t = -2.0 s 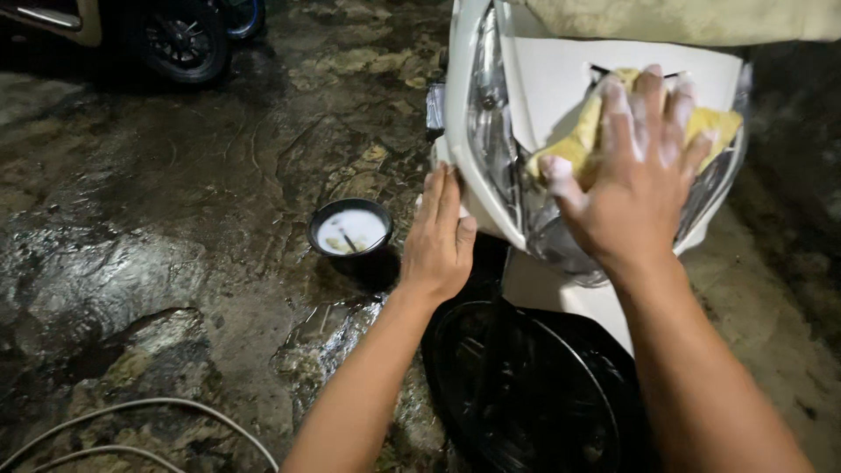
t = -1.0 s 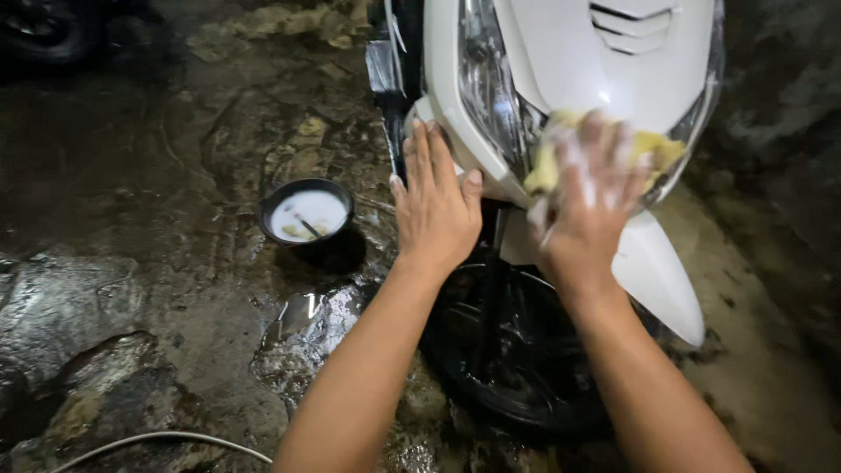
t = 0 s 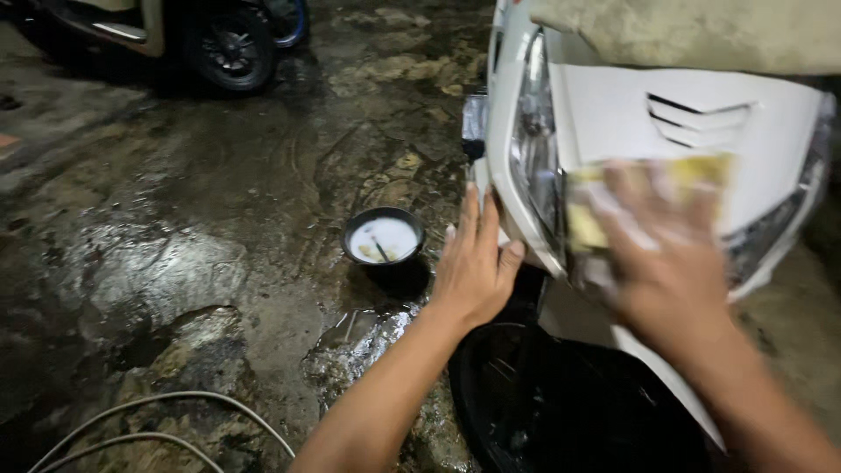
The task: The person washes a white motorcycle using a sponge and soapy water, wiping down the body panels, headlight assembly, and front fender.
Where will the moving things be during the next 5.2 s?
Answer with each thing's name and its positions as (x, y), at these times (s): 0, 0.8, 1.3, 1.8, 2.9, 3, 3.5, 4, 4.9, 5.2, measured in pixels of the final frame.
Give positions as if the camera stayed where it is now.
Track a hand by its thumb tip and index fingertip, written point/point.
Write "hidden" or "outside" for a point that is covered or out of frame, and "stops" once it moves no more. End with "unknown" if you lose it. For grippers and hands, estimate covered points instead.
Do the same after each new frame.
yellow soapy sponge cloth: (647, 200) (672, 162) (709, 181) (687, 169) (587, 123) (629, 191) (636, 134) (613, 133) (578, 243) (543, 150)
left hand: (520, 241)/(487, 189) (517, 243)/(492, 187) (514, 234)/(487, 175) (497, 229)/(487, 174) (486, 211)/(487, 159) (486, 209)/(487, 159) (487, 209)/(485, 158) (490, 211)/(485, 159) (465, 206)/(478, 164) (454, 211)/(484, 169)
right hand: (598, 256)/(593, 178) (585, 194)/(634, 120) (657, 204)/(736, 137) (636, 188)/(705, 119) (515, 155)/(574, 93) (585, 228)/(613, 160) (598, 185)/(638, 87) (582, 192)/(581, 113) (532, 249)/(541, 211) (487, 194)/(500, 135)

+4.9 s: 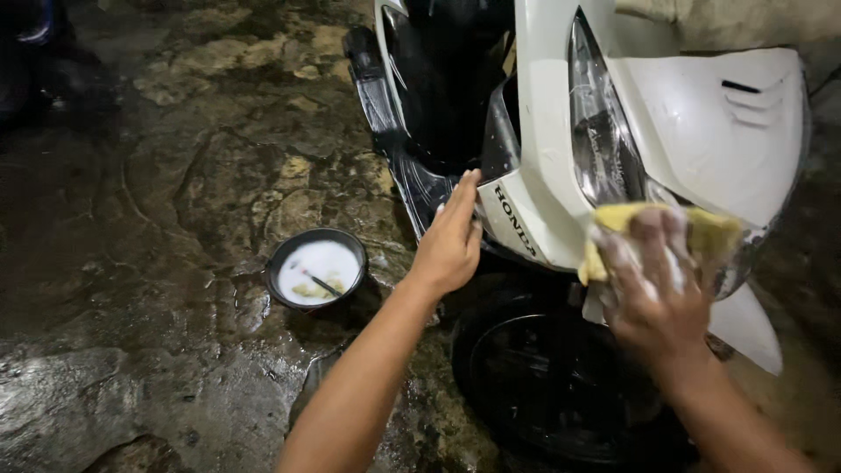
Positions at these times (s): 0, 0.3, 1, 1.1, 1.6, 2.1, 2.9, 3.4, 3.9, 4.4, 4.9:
yellow soapy sponge cloth: (657, 240) (584, 149) (580, 129) (612, 182) (606, 155) (610, 173) (642, 203) (641, 200) (570, 243) (565, 267) (550, 254)
left hand: (474, 223)/(475, 171) (460, 230)/(482, 175) (461, 215)/(481, 178) (461, 212)/(481, 178) (462, 214)/(483, 181) (456, 214)/(480, 184) (465, 210)/(482, 185) (460, 204)/(481, 183) (452, 197)/(484, 185) (442, 213)/(471, 188) (440, 214)/(469, 189)
right hand: (592, 255)/(604, 216) (519, 208)/(523, 139) (512, 195)/(525, 122) (540, 223)/(565, 160) (515, 214)/(543, 141) (535, 220)/(543, 161) (567, 267)/(593, 188) (539, 251)/(591, 170) (520, 274)/(524, 225) (532, 290)/(514, 254) (519, 288)/(496, 248)

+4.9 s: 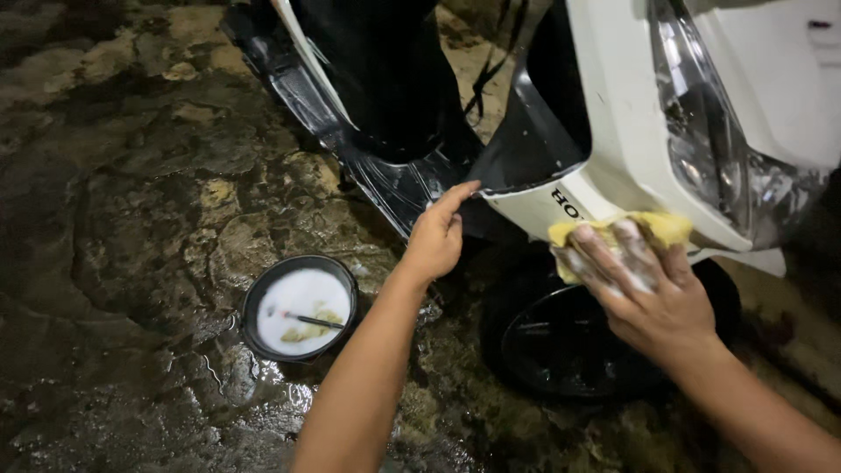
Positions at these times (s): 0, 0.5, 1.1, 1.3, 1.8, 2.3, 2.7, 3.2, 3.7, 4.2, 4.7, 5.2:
yellow soapy sponge cloth: (618, 242) (592, 224) (634, 52) (650, 87) (602, 191) (651, 174) (737, 111) (783, 148) (735, 112) (819, 89) (788, 80) (804, 72)
left hand: (451, 219)/(477, 184) (451, 221)/(475, 187) (458, 222)/(475, 183) (455, 223)/(471, 185) (456, 226)/(473, 186) (460, 225)/(473, 186) (464, 226)/(475, 184) (482, 226)/(482, 178) (483, 226)/(484, 180) (486, 224)/(484, 181) (490, 208)/(482, 180) (500, 202)/(487, 176)
right hand: (585, 283)/(555, 250) (568, 261)/(540, 238) (548, 129)/(560, 37) (554, 147)/(579, 94) (567, 233)/(535, 213) (591, 217)/(588, 210) (729, 104)/(745, 51) (694, 220)/(751, 137) (677, 146)/(708, 80) (782, 116)/(818, 42) (741, 72)/(831, 25) (750, 62)/(836, 9)

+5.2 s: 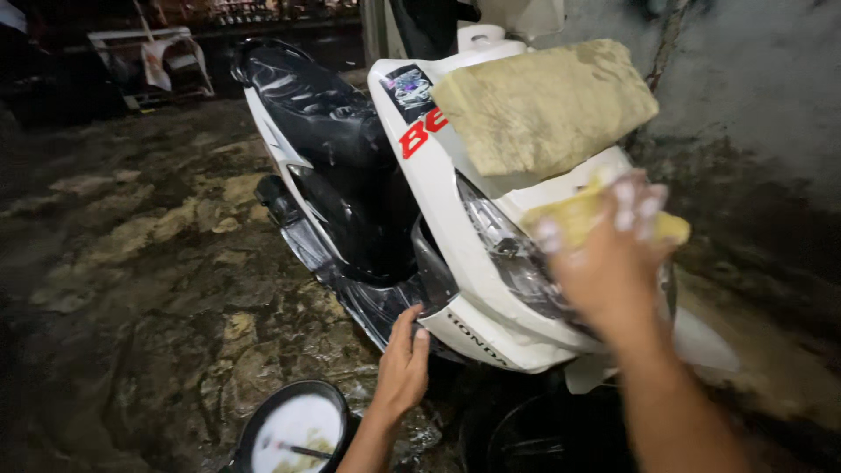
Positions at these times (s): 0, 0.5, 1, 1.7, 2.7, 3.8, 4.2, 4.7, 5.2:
yellow soapy sponge cloth: (602, 219) (615, 215) (540, 275) (466, 226) (594, 301) (668, 262) (685, 301) (690, 313) (690, 327)
left hand: (421, 329)/(420, 305) (418, 330)/(419, 307) (418, 331)/(418, 307) (418, 336)/(418, 310) (418, 335)/(418, 311) (454, 328)/(423, 294) stops
right hand: (557, 218)/(611, 177) (563, 209)/(616, 186) (489, 291)/(538, 238) (429, 260)/(418, 209) (570, 328)/(575, 283) (667, 280)/(657, 239) (679, 321)/(682, 274) (696, 328)/(678, 312) (666, 337)/(668, 313)

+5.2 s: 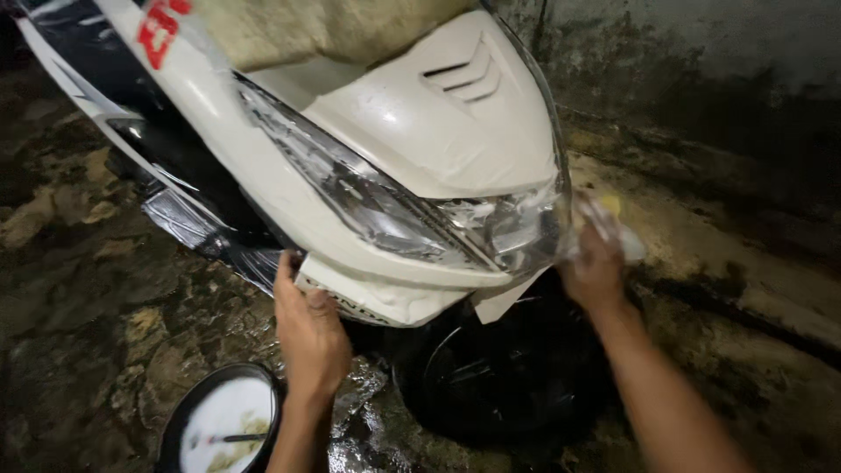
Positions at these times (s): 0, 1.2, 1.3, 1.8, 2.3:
yellow soapy sponge cloth: (595, 221) (598, 220) (588, 224) (578, 235) (575, 238)
left hand: (316, 296)/(284, 255) (327, 305)/(284, 256) (326, 307)/(285, 257) (304, 306)/(288, 253) (299, 301)/(284, 250)
right hand: (574, 237)/(574, 210) (600, 233)/(597, 217) (575, 232)/(581, 201) (550, 242)/(564, 210) (540, 247)/(569, 211)

